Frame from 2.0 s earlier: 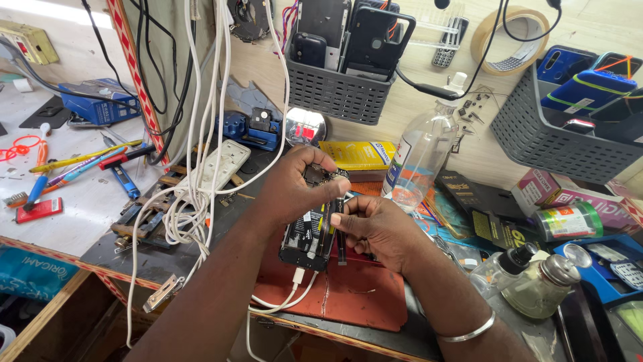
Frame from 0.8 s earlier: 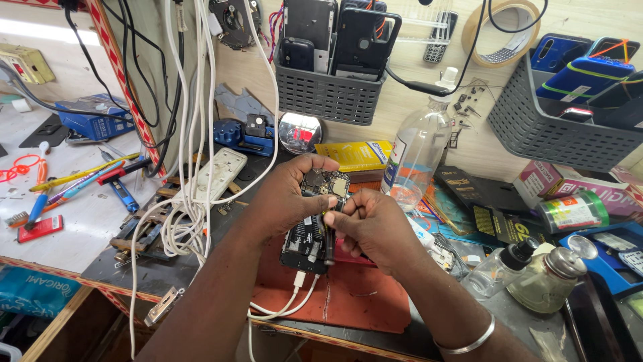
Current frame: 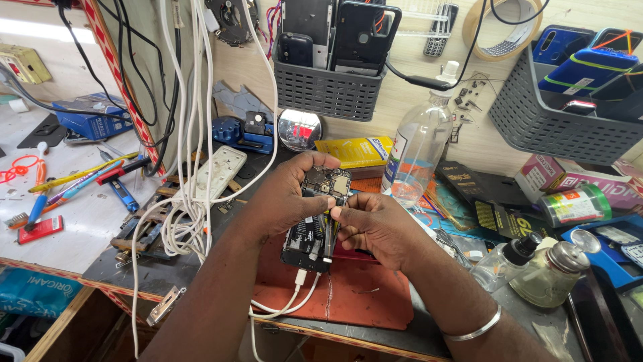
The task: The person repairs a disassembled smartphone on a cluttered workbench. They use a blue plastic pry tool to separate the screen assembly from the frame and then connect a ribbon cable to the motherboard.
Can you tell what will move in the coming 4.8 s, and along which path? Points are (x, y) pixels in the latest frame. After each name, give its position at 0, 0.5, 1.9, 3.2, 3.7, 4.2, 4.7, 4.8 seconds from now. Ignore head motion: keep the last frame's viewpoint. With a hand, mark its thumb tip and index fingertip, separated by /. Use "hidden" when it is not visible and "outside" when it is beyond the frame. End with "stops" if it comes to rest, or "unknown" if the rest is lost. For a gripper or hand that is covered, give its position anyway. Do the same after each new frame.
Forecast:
right hand: (338, 211)/(339, 213) (346, 199)/(343, 211) stops

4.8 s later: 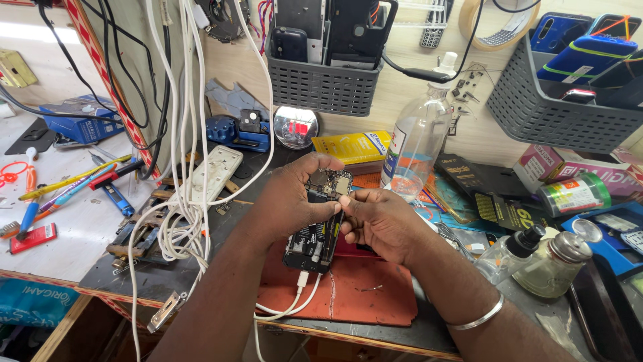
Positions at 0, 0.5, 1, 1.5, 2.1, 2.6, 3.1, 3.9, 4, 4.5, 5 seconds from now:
black opened smartphone with exposed motherboard: (316, 223) (320, 227) (316, 223) (318, 224) (303, 222) stops
left hand: (339, 211)/(338, 169) (340, 212)/(341, 171) (337, 208)/(338, 170) (338, 209)/(338, 169) (313, 192)/(314, 168) (312, 192)/(312, 169) stops
right hand: (344, 200)/(339, 205) (346, 202)/(344, 210) (350, 194)/(342, 206) (344, 199)/(342, 205) (375, 217)/(370, 207) (372, 241)/(380, 208) (363, 228)/(372, 205) (370, 238)/(370, 204) (362, 236)/(372, 208) (364, 234)/(379, 219) (367, 236)/(385, 219)

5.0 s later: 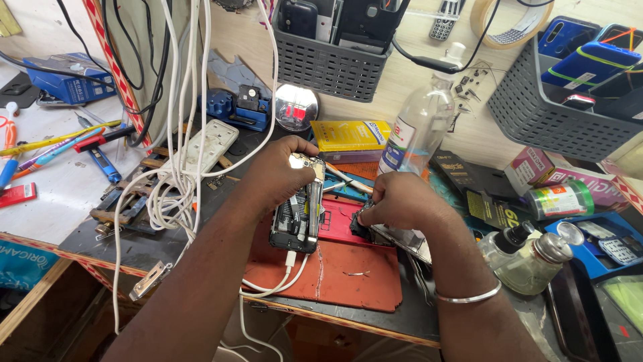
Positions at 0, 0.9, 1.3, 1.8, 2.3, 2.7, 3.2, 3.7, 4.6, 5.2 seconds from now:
black opened smartphone with exposed motherboard: (298, 206) (297, 216) (296, 226) stops
grey phone screen frame assembly: (400, 237) (405, 247) (388, 218) (363, 176) (358, 200) (353, 171) (356, 162) (355, 165) (359, 167) (359, 169)
left hand: (313, 177)/(313, 157) (308, 181)/(293, 167) (336, 188)/(326, 176) (347, 180)/(356, 176) (328, 155)/(340, 157) (343, 171)/(345, 165) (345, 174)/(353, 158) (343, 171)/(352, 156) (344, 177)/(356, 164) (347, 178)/(356, 165)
right hand: (363, 225)/(382, 210) (372, 232)/(380, 191) (358, 220)/(370, 192) (347, 189)/(368, 154) (371, 182)/(381, 150) (379, 158)/(379, 142) (371, 164)/(390, 148) (370, 160)/(391, 150) (374, 168)/(393, 156) (374, 171)/(394, 163)

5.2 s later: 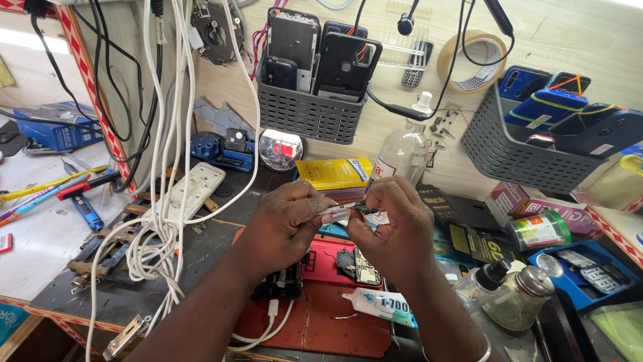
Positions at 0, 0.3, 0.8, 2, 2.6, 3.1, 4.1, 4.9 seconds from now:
grey phone screen frame assembly: (340, 211) (325, 222) (325, 224) (324, 232) (321, 238) (318, 237) (318, 236) (325, 235)
left hand: (329, 220)/(337, 207) (325, 208)/(327, 204) (325, 209)/(329, 208) (327, 216)/(330, 214) stops
right hand: (354, 213)/(372, 205) (359, 200)/(373, 172) (358, 200)/(366, 181) (359, 200)/(369, 178) (356, 204)/(361, 189) (354, 205)/(352, 194) (354, 206)/(361, 193) (414, 324)/(423, 314)

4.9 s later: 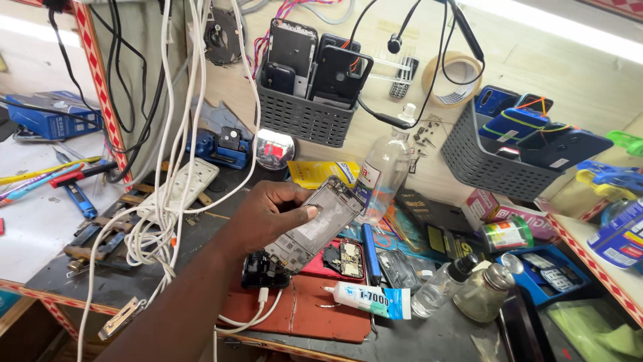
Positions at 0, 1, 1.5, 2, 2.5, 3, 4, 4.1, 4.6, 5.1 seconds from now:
grey phone screen frame assembly: (315, 225) (311, 223) (308, 223) (305, 231) stops
blue pen-shaped pry tool: (371, 251) (370, 247) (380, 230) (395, 187) (403, 191) (387, 192) (380, 192) stops
left hand: (314, 215)/(320, 211) (313, 209)/(312, 213) (312, 206)/(312, 207) (309, 213)/(319, 181) (308, 217)/(316, 187) stops
right hand: (394, 308)/(402, 299) (370, 280)/(387, 270) (382, 252)/(392, 250) (377, 191)/(393, 179) (390, 198)/(390, 185) (371, 200)/(375, 185) stops

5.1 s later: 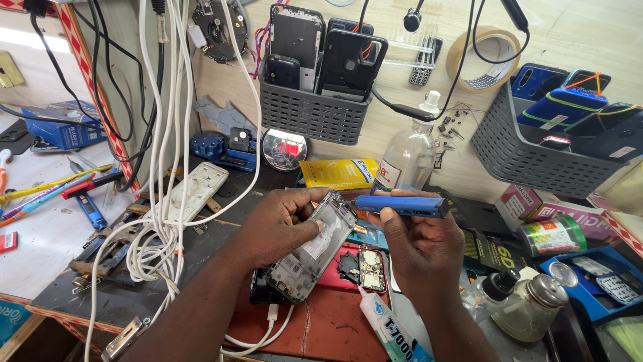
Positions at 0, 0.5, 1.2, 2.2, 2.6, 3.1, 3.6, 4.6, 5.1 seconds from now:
grey phone screen frame assembly: (311, 247) (312, 247) (311, 248) (304, 226) (313, 251) (317, 266) (315, 269) (322, 271) (323, 271)
blue pen-shaped pry tool: (399, 204) (398, 205) (400, 205) (372, 222) hidden hidden hidden (373, 242) hidden
left hand: (318, 228)/(330, 193) (318, 229)/(330, 193) (319, 229)/(328, 194) (303, 203)/(302, 174) (318, 232)/(329, 203) (329, 247)/(339, 215) (329, 249)/(340, 219) (332, 252)/(343, 226) (334, 253)/(342, 215)
right hand: (387, 213)/(390, 195) (386, 216)/(390, 196) (387, 216)/(393, 195) (378, 239)/(384, 224) (365, 231)/(377, 217) (356, 237)/(360, 225) (355, 240)/(354, 219) (358, 225)/(355, 216) (354, 226)/(353, 217)

